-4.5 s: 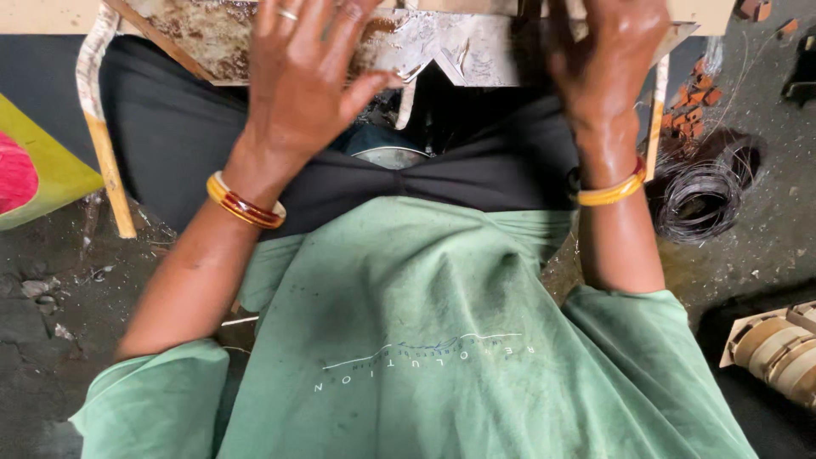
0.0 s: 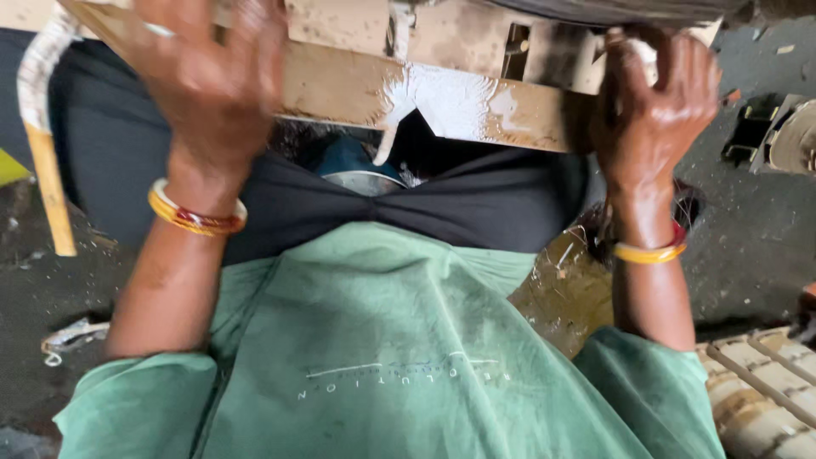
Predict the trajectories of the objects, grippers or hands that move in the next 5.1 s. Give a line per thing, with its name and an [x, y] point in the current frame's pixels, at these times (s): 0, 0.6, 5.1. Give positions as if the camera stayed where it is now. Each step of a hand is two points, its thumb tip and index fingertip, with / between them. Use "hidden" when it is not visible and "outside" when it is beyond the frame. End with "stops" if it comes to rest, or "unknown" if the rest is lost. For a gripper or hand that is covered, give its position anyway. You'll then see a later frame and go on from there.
notched steel lamination strips: [418, 94] [422, 72] [418, 95]
left hand: [265, 38]/outside [400, 124]/[392, 39] outside
right hand: [614, 80]/[610, 40] [442, 114]/[467, 51] unknown

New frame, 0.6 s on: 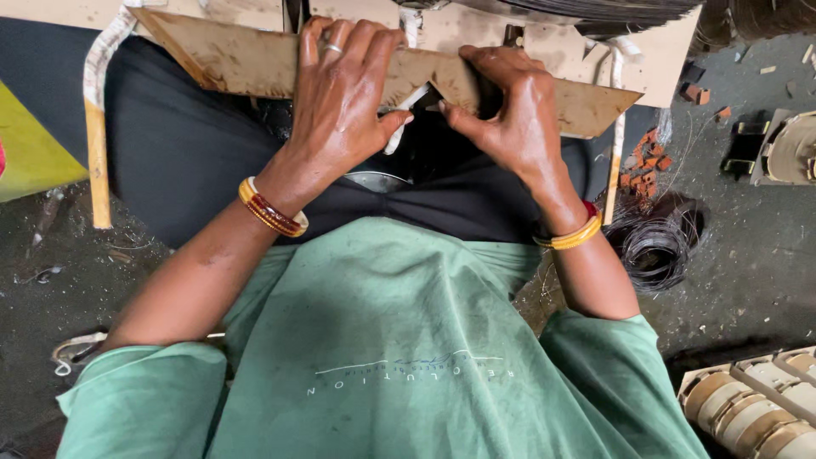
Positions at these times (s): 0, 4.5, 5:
notched steel lamination strips: [427, 70] [424, 88] [403, 105]
left hand: [408, 119]/[400, 38] outside [374, 108]/[357, 88]

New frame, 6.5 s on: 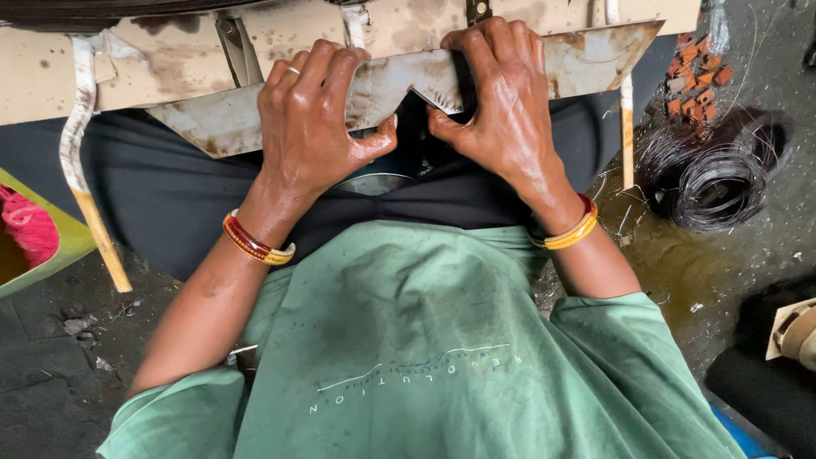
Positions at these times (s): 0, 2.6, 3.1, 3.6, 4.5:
notched steel lamination strips: [411, 73] [406, 81] [420, 87] [418, 94] [634, 1]
right hand: [442, 115]/[453, 44] outside outside outside [698, 77]/[767, 76]

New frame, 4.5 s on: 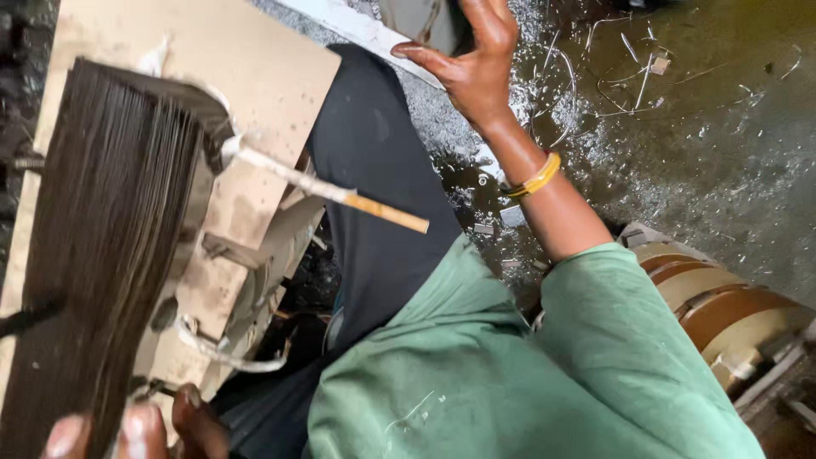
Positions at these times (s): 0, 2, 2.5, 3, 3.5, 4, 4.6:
notched steel lamination strips: [338, 20] [368, 59] [376, 61] [362, 55] [360, 50] outside [350, 99]
right hand: [393, 52]/outside [378, 66]/[382, 27] [368, 65]/[378, 19] [378, 71]/[380, 30] [375, 67]/[378, 34] [375, 41]/outside [404, 156]/[435, 136]

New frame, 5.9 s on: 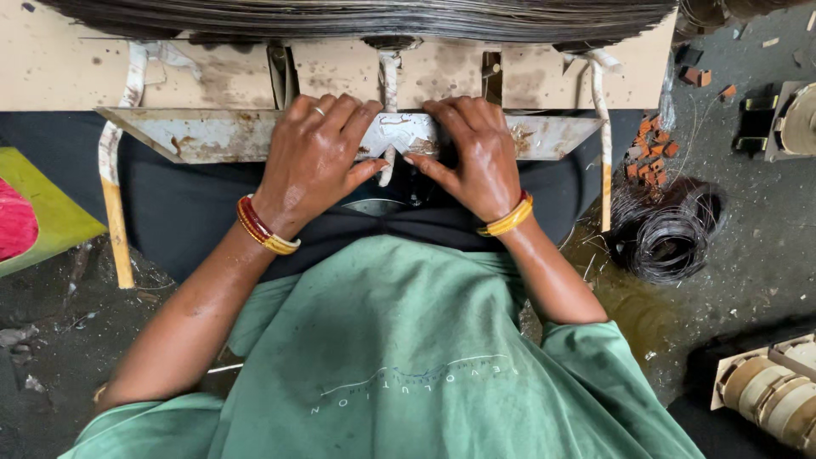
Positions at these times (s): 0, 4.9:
left hand: [384, 166]/[377, 105] [357, 63]/[374, 48]
right hand: [410, 157]/[432, 102] [644, 86]/[640, 60]

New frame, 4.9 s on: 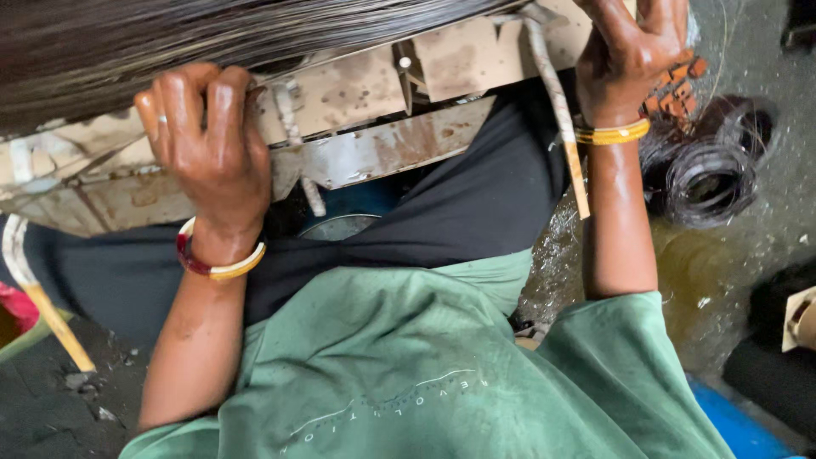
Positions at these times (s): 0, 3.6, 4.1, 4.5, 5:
right hand: [605, 24]/outside [362, 129]/[382, 127] [549, 25]/[560, 13] outside [463, 17]/[460, 10]

